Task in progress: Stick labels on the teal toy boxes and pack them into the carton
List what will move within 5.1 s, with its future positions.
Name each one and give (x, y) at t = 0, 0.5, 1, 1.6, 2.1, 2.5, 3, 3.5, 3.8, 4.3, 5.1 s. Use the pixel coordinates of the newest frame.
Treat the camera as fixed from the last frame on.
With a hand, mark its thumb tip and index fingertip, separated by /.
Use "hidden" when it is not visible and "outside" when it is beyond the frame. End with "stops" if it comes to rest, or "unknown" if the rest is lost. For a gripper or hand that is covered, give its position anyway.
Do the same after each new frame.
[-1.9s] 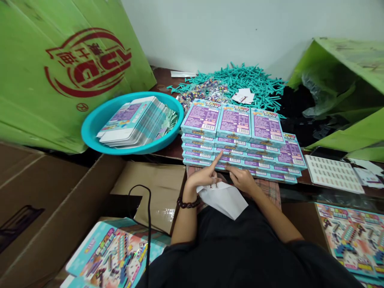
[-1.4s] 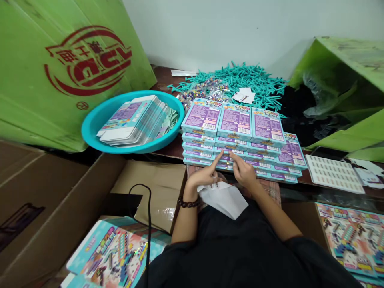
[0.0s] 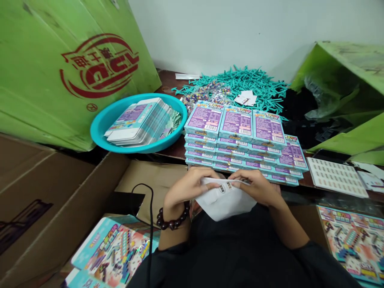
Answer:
nearly empty white label backing sheet: (226, 200) (227, 204) (226, 204) (221, 209) (208, 209) (203, 207) (198, 202) (195, 204) (195, 203) (199, 202) (237, 183)
left hand: (220, 184)/(222, 184) (216, 175)/(209, 188) (217, 177)/(215, 183) (207, 177)/(205, 184) (203, 179)/(203, 186) (196, 170)/(196, 163) (197, 167)/(195, 146) (197, 170)/(195, 146) (197, 170)/(195, 146) (196, 166)/(193, 146) (200, 157)/(204, 149)
right hand: (232, 181)/(228, 181) (231, 183)/(229, 182) (235, 178)/(231, 180) (226, 185)/(219, 163) (214, 181)/(204, 170) (204, 164)/(203, 160) (202, 153)/(203, 146) (206, 159)/(201, 157) (208, 164)/(204, 158) (203, 162)/(201, 152) (233, 164)/(232, 158)

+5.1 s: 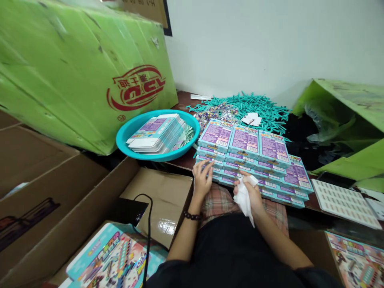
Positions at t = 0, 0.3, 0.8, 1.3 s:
nearly empty white label backing sheet: (245, 198) (246, 224) (252, 240) hidden
left hand: (211, 169)/(214, 162) (213, 164)/(213, 162) (215, 164)/(213, 162) (243, 199)/(252, 189)
right hand: (242, 178)/(240, 173) (240, 199)/(235, 202) (241, 240)/(235, 236) (242, 186)/(231, 186)

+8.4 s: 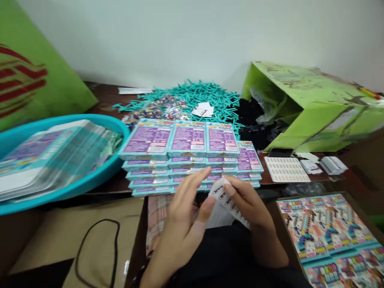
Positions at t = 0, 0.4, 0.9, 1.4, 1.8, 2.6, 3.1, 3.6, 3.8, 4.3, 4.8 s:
white sheet of gold labels: (227, 205) (198, 209) (191, 217) (179, 213) (182, 236) (158, 236) (158, 237) (157, 236) (153, 238) (160, 224) (196, 204)
left hand: (210, 196)/(212, 172) (183, 191)/(189, 193) (148, 198)/(150, 191) (169, 204)/(173, 208) (172, 215)/(163, 233) (135, 204)/(144, 197) (146, 202)/(145, 196) (133, 202)/(139, 198) (100, 208)/(112, 205) (77, 178)/(108, 164) (188, 185)/(190, 175)
right hand: (224, 185)/(217, 192) (205, 209)/(210, 197) (220, 197)/(221, 197) (195, 206)/(183, 197) (180, 210)/(172, 214) (152, 202)/(153, 198) (160, 206)/(154, 199) (158, 206)/(157, 196) (152, 216)/(147, 208) (179, 212)/(180, 199) (192, 217)/(197, 199)

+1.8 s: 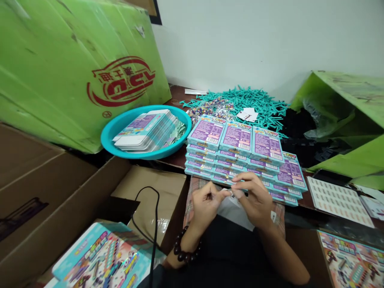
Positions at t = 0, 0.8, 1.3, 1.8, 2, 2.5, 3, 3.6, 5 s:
white sheet of gold labels: (235, 210) (198, 207) (198, 208) (198, 207) (200, 205) (212, 196) (242, 191) (255, 175) (268, 190)
left hand: (229, 190)/(217, 202) (188, 176)/(192, 173) (195, 177)/(193, 173) (188, 174)/(190, 173) (174, 169)/(177, 170) (175, 144)/(187, 140) (242, 172)/(242, 165) (252, 176)/(256, 168) (251, 172)/(254, 168)
right hand: (236, 189)/(232, 189) (198, 179)/(198, 177) (202, 185)/(198, 178) (201, 184)/(200, 176) (201, 188)/(197, 182) (229, 192)/(227, 183) (236, 201)/(239, 189) (270, 183)/(273, 171) (276, 194)/(284, 180)

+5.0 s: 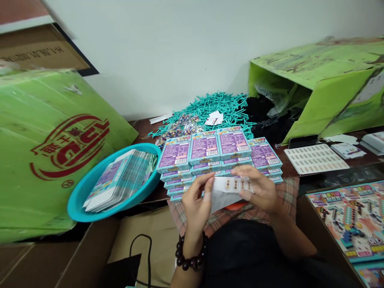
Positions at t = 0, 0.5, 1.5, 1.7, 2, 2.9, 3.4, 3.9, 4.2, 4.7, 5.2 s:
white sheet of gold labels: (229, 191) (236, 188) (243, 186) (242, 187) (241, 188) (235, 192) (237, 188) (239, 172) (237, 171) (235, 173) (234, 175)
left hand: (212, 181)/(215, 176) (223, 183)/(225, 185) (224, 178)/(224, 183) (221, 180)/(224, 181) (219, 179)/(222, 181) (225, 181)/(228, 180) (225, 172)/(227, 168) (231, 161)/(232, 145) (230, 160)/(231, 150) (229, 162)/(231, 151) (229, 164)/(230, 152)
right hand: (236, 192)/(233, 177) (236, 184)/(228, 171) (237, 182)/(234, 169) (235, 189)/(227, 180) (238, 188)/(239, 179) (237, 184)/(227, 175) (251, 156)/(255, 136) (253, 134)/(248, 123) (253, 136)/(249, 124) (250, 123)/(249, 115) (228, 120)/(225, 114)

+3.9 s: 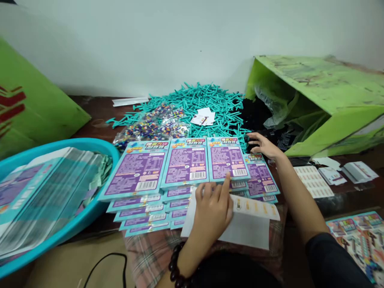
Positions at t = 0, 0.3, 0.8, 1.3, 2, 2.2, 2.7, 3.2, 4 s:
white sheet of gold labels: (239, 220) (235, 213) (232, 218) (229, 219) (199, 225) (197, 229) (161, 234) (161, 230) (193, 217)
left hand: (227, 195)/(231, 173) (225, 192)/(228, 176) (223, 194)/(227, 178) (223, 196)/(226, 178) (194, 202)/(193, 182) (195, 205)/(192, 183) (158, 210)/(149, 190) (158, 207)/(144, 187) (183, 198)/(180, 176)
right hand: (252, 151)/(247, 135) (251, 152)/(248, 137) (252, 140)/(253, 128) (226, 130)/(223, 120) (191, 135)/(188, 128) (182, 129)/(179, 121) (145, 134)/(151, 134) (156, 117)/(170, 133) (217, 128)/(223, 143)

